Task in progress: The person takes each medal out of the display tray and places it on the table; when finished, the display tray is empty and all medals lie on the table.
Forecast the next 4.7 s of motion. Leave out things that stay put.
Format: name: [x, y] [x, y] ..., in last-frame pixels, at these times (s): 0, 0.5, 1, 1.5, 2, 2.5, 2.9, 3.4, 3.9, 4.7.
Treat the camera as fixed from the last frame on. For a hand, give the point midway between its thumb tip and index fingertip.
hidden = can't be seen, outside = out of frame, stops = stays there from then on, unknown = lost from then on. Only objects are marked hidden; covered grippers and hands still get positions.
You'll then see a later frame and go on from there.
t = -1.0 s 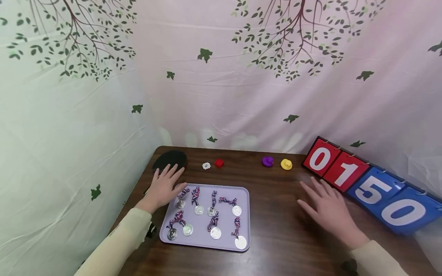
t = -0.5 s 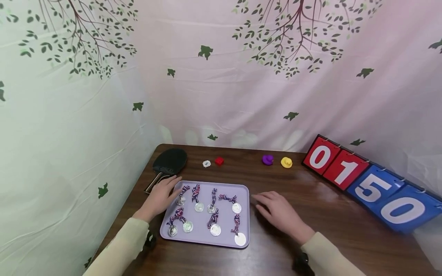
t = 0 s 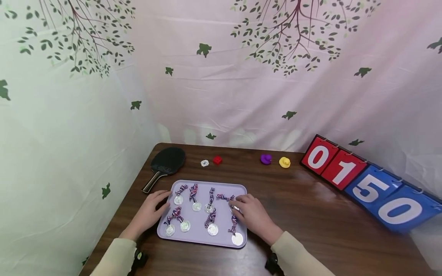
silver medal with striped ribbon: [233, 204] [232, 204] [232, 204] [238, 196] [262, 189] stops
left hand: [172, 200] [169, 208] stops
right hand: [234, 208] [231, 209] [231, 208] [240, 197] [265, 188] [266, 191] [248, 212] [237, 237] [237, 241] [235, 243]

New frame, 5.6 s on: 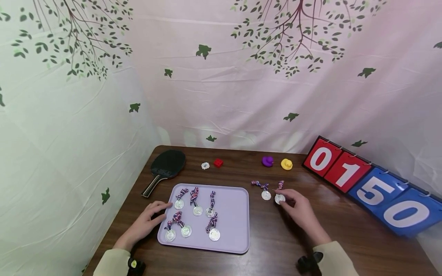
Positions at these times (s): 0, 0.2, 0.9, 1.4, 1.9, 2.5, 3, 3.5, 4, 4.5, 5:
silver medal with striped ribbon: [214, 232] [214, 232] [214, 232] [214, 232] [212, 230] [211, 235] [210, 236] [213, 237] [230, 226] [283, 196] [301, 199]
right hand: [282, 199] [287, 198] [282, 199] [235, 227] [212, 239] [211, 241] [212, 243] [214, 241] [230, 230] [285, 198] [304, 200]

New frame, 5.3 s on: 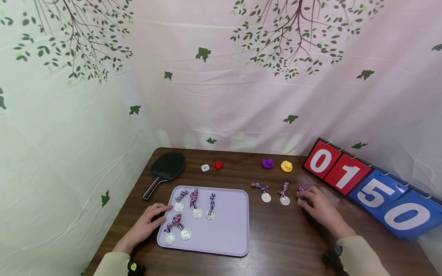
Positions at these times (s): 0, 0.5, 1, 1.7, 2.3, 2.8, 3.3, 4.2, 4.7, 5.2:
silver medal with striped ribbon: [210, 214] [210, 214] [210, 214] [210, 213] [211, 213] [214, 213] [220, 215] [297, 197] [324, 205] [323, 204]
right hand: [302, 202] [262, 205] [220, 217] [211, 218] [212, 217] [214, 217] [221, 215] [301, 197] [328, 205] [327, 206]

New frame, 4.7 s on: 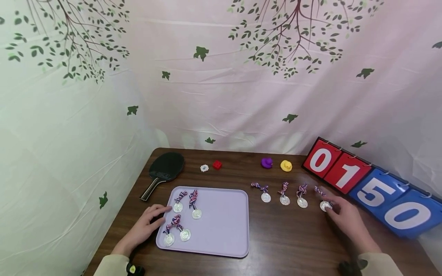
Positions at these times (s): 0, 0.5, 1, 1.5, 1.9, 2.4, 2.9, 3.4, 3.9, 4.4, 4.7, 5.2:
silver medal with striped ribbon: [196, 212] [196, 212] [196, 212] [196, 212] [196, 212] [193, 209] [194, 211] [200, 212] [218, 210] [243, 212] [258, 218] [268, 229]
right hand: [328, 205] [327, 206] [288, 205] [239, 213] [208, 213] [192, 217] [194, 216] [200, 215] [217, 214] [244, 215] [259, 220] [268, 232]

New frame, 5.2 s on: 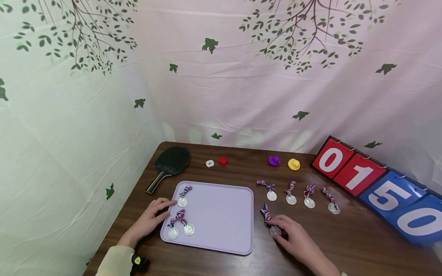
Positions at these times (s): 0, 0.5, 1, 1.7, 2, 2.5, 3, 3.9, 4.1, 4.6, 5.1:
silver medal with striped ribbon: [189, 228] [189, 228] [189, 228] [189, 228] [189, 228] [189, 228] [186, 227] [190, 231] [192, 230] [199, 228] [208, 225]
silver medal with striped ribbon: [173, 232] [173, 232] [173, 232] [173, 232] [173, 232] [173, 232] [173, 232] [173, 232] [173, 232] [179, 231] [189, 227]
right hand: [274, 231] [272, 230] [252, 228] [234, 224] [217, 225] [189, 234] [185, 236] [189, 237] [192, 235] [200, 234] [208, 230]

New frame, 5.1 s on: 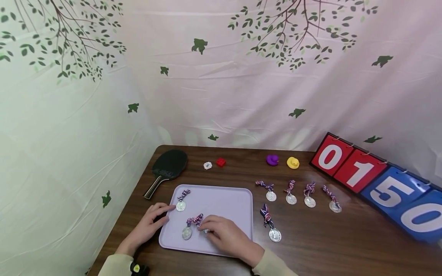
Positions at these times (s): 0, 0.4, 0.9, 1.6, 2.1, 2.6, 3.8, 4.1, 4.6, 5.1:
silver medal with striped ribbon: [205, 229] [216, 229] [238, 228] [281, 224] [301, 233] stops
silver medal with striped ribbon: [187, 232] [196, 230] [218, 226] [225, 218] stops
right hand: [205, 235] [217, 234] [240, 233] [284, 228] [301, 237] [297, 233] [224, 222] [229, 222] stops

